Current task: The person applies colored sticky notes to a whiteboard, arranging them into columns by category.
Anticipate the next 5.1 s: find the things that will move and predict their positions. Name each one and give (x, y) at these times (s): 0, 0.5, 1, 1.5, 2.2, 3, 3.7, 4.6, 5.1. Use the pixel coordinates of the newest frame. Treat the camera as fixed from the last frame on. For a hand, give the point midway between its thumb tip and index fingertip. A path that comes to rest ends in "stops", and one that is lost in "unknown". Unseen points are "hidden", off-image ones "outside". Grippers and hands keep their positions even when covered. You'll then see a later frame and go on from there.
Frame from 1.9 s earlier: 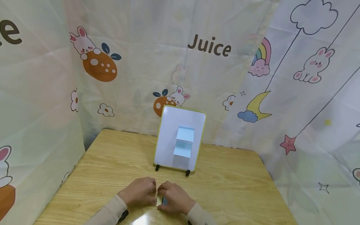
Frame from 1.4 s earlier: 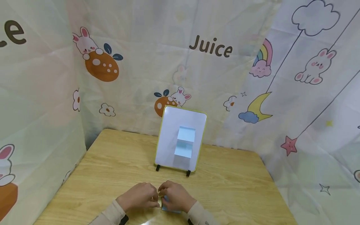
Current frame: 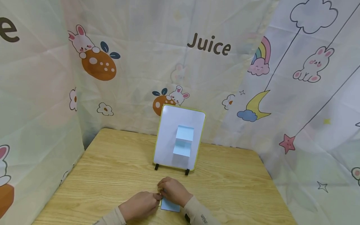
yellow sticky note strip: hidden (160, 192) (159, 190) (159, 188) (160, 182) (159, 181) (161, 179) (164, 152) (167, 134)
left hand: (156, 208) (157, 209) (157, 210) (155, 212) (157, 208) (160, 180) (161, 177) (162, 161) (166, 144)
right hand: (160, 194) (159, 189) (160, 186) (160, 182) (163, 181) (161, 181) (160, 180) (165, 146) (169, 129)

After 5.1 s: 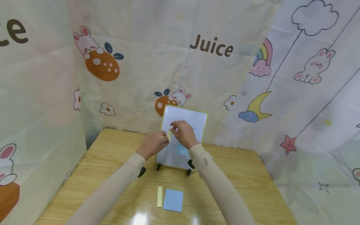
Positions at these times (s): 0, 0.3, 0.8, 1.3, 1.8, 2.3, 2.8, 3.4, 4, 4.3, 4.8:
left hand: (169, 144) (170, 140) (171, 138) (172, 138) (171, 137) (173, 134) (173, 131) (172, 130) (166, 142) (161, 157) (154, 187)
right hand: (171, 129) (174, 127) (173, 124) (174, 123) (175, 123) (176, 124) (175, 128) (174, 129) (170, 147) (166, 165) (158, 197)

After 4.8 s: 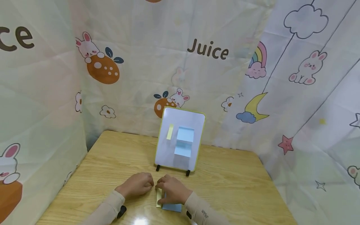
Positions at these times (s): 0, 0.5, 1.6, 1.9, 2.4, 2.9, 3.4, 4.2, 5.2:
yellow sticky note strip: hidden hidden hidden hidden hidden (160, 194) (160, 193) (161, 186) hidden
narrow yellow sticky note pad: (159, 198) (159, 200) (160, 200) (160, 199) (161, 200) (160, 201) (159, 203) stops
left hand: (154, 187) (151, 193) (151, 196) (156, 207) (156, 208) (158, 206) (154, 211) (155, 216) (162, 177)
right hand: (157, 196) (157, 203) (159, 194) (160, 192) (159, 192) (161, 190) (160, 188) (166, 185) (162, 185)

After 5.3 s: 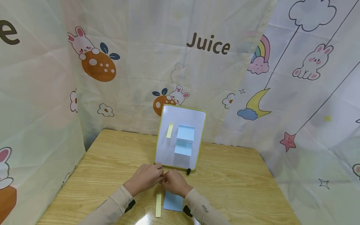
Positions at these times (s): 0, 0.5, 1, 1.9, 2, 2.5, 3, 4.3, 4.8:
yellow sticky note strip: hidden (164, 180) (164, 181) (165, 179) (166, 177) (165, 154) (166, 150) (167, 146) (167, 146)
left hand: (162, 179) (162, 176) (163, 177) (163, 181) (164, 181) (165, 164) (165, 158) (168, 154) (167, 155)
right hand: (163, 186) (163, 178) (164, 183) (164, 180) (163, 174) (167, 149) (168, 145) (170, 140) (170, 140)

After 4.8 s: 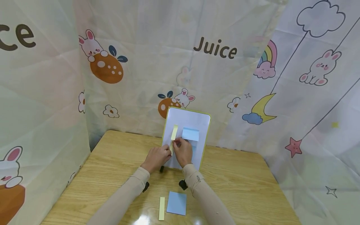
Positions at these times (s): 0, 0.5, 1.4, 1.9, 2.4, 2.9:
left hand: (172, 157) (173, 156) (173, 150) (172, 150) (166, 149) (172, 149)

